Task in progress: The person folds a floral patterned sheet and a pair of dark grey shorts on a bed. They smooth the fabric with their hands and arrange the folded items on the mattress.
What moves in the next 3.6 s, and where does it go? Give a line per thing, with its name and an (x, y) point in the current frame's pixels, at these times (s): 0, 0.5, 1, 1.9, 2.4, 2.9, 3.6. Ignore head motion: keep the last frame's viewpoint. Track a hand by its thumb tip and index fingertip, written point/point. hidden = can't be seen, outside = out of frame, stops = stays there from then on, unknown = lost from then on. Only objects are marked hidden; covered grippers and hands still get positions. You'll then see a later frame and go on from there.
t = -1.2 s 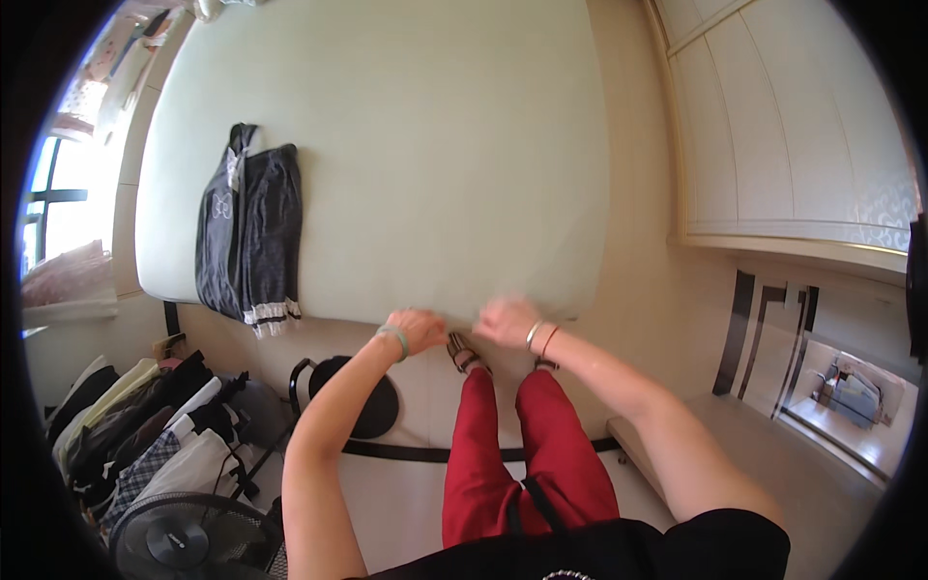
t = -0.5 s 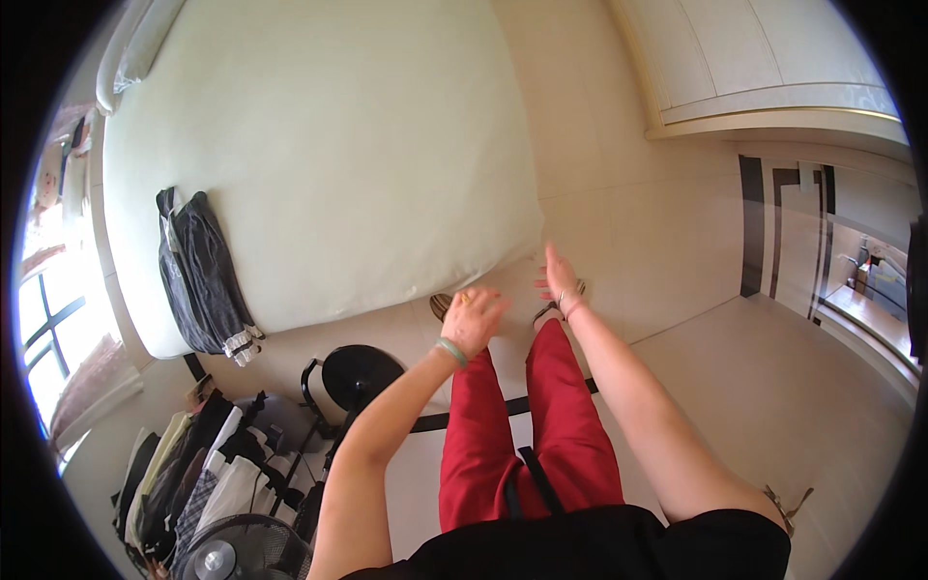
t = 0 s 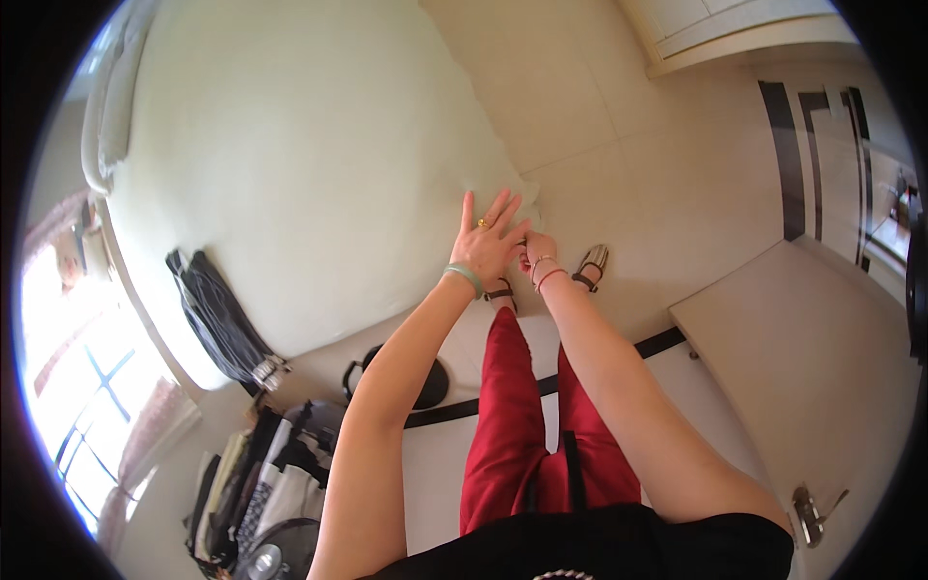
pale green bed sheet: (297, 181) (344, 115) (344, 115) (377, 103) (382, 106) (401, 99) (410, 92)
left hand: (515, 246)/(530, 221) (503, 225)/(513, 193) (543, 329)/(547, 319) (469, 219)/(494, 210) (477, 217)/(486, 216) (488, 241)/(506, 235) (507, 244)/(515, 206)
right hand: (528, 228)/(523, 237) (502, 190)/(502, 178) (572, 274)/(564, 283) (481, 233)/(501, 221) (484, 237)/(497, 237) (491, 254)/(508, 241) (541, 270)/(545, 261)

